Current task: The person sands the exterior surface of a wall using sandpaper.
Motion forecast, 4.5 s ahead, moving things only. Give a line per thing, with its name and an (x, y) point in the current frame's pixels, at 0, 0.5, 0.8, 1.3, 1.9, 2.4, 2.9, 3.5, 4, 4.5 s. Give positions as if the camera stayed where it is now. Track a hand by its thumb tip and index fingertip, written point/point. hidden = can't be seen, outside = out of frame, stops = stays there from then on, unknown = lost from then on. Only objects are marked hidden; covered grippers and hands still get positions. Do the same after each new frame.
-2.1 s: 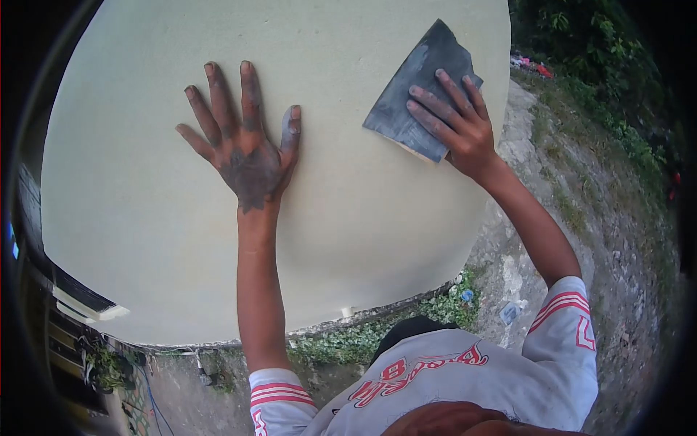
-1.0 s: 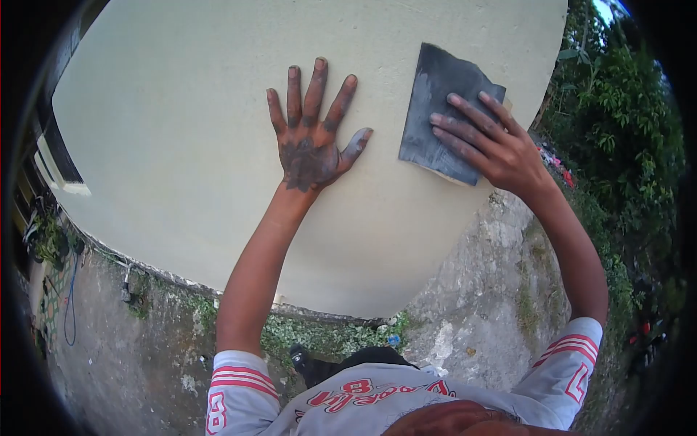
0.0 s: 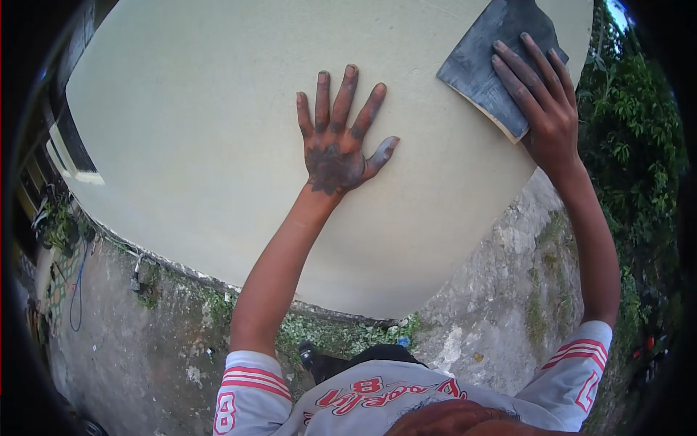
dark gray folded sandpaper: (504, 65) (448, 89) (422, 86) (428, 75) (413, 51) (296, 1) (222, 131) (226, 88) (230, 76) outside
right hand: (499, 103)/(482, 74) (465, 117)/(441, 97) (448, 108)/(419, 86) (446, 86)/(409, 71) (425, 78)/(377, 53) (329, 26)/outside (235, 139)/(208, 133) (249, 96)/(207, 92) (248, 80)/(217, 68) outside

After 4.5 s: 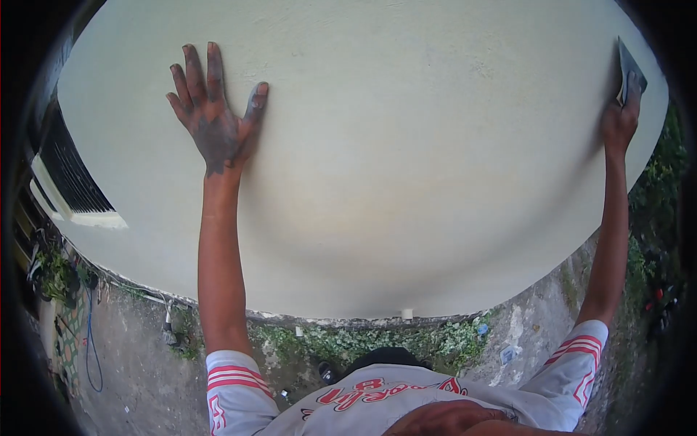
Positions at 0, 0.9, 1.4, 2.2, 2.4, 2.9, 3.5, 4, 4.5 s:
dark gray folded sandpaper: (631, 74) (330, 15) (606, 116) (537, 37) outside (242, 19) (259, 60) (373, 36) outside
left hand: (270, 83)/(216, 43) (195, 88)/(165, 63) unknown
right hand: (617, 96)/(625, 65) (332, 46)/(302, 29) (586, 135)/(599, 102) (510, 44)/(524, 2) outside (264, 38)/(222, 23) (275, 83)/(235, 67) (379, 78)/(333, 24) (277, 19)/outside

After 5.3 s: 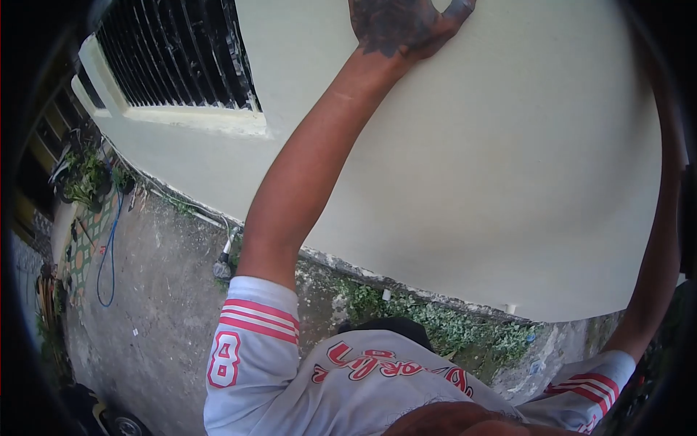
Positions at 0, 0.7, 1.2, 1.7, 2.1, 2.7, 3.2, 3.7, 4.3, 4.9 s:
dark gray folded sandpaper: hidden hidden hidden hidden hidden (382, 1) hidden outside (662, 172) (422, 6)

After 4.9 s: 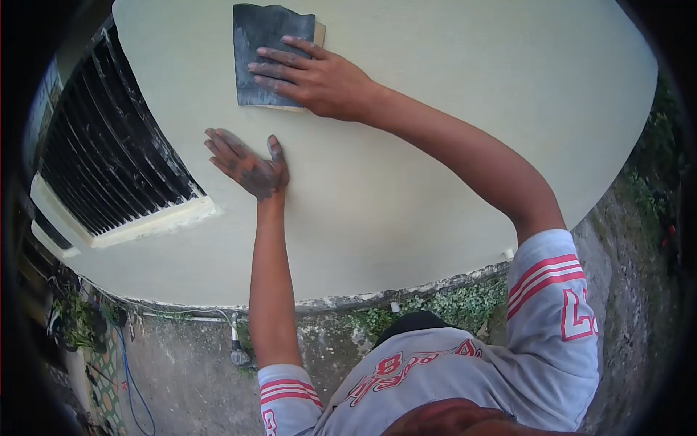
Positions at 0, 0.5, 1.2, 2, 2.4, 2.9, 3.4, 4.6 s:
dark gray folded sandpaper: (276, 57) (523, 40) (565, 95) (480, 65) (252, 53) (352, 29) (299, 78) (293, 89)
left hand: (276, 134)/(217, 130) (299, 103)/(234, 100) (523, 81)/(525, 37) (316, 139)/(271, 112) (283, 159)/(227, 149) (256, 170)/(207, 166) (254, 177)/(206, 173) (251, 184)/(208, 176)
right hand: (291, 86)/(259, 78) (518, 55)/(520, 28) (557, 120)/(563, 92) (466, 82)/(466, 60) (252, 71)/(225, 50) (343, 60)/(327, 18) (296, 99)/(271, 78) (280, 115)/(272, 86)

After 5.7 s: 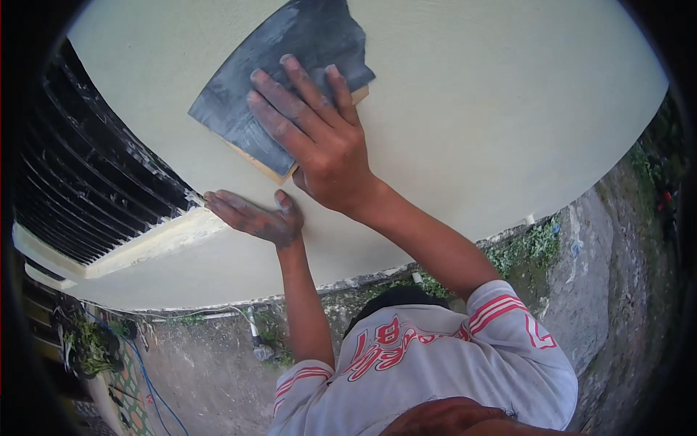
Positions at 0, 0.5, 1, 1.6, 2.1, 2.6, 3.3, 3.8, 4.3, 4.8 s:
dark gray folded sandpaper: (285, 87) (457, 76) (552, 116) (163, 108) (155, 77) (190, 64) (243, 51) (455, 40) (477, 130) (401, 139)
left hand: (283, 188)/(220, 192) (276, 191)/(218, 199) (310, 168)/(237, 167) (323, 180)/(260, 177) (323, 182)/(261, 180) unknown
right hand: (282, 130)/(255, 102) (451, 105)/(449, 76) (528, 124)/(544, 106) (179, 124)/(147, 128) (180, 89)/(148, 84) unknown

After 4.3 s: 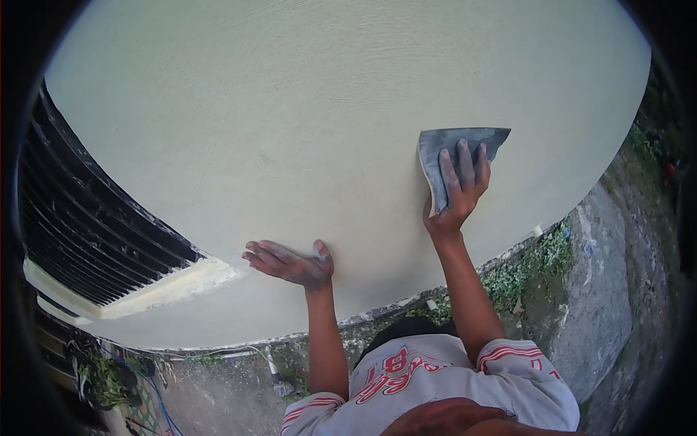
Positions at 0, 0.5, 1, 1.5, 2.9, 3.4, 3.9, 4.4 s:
dark gray folded sandpaper: (458, 163) (384, 184) (532, 205) (583, 218) (626, 190) (625, 158) (641, 134) hidden
left hand: (317, 240)/(259, 242) (320, 243)/(264, 243) (389, 167)/(353, 118) (525, 108)/(537, 57) (600, 106)/(598, 85) (627, 85)/(632, 66) unknown
right hand: (438, 176)/(449, 146) (376, 205)/(366, 190) (524, 216)/(535, 199) (586, 226)/(584, 221) (629, 193)/(625, 198) (632, 160)/(626, 162) (648, 138)/(642, 136) unknown

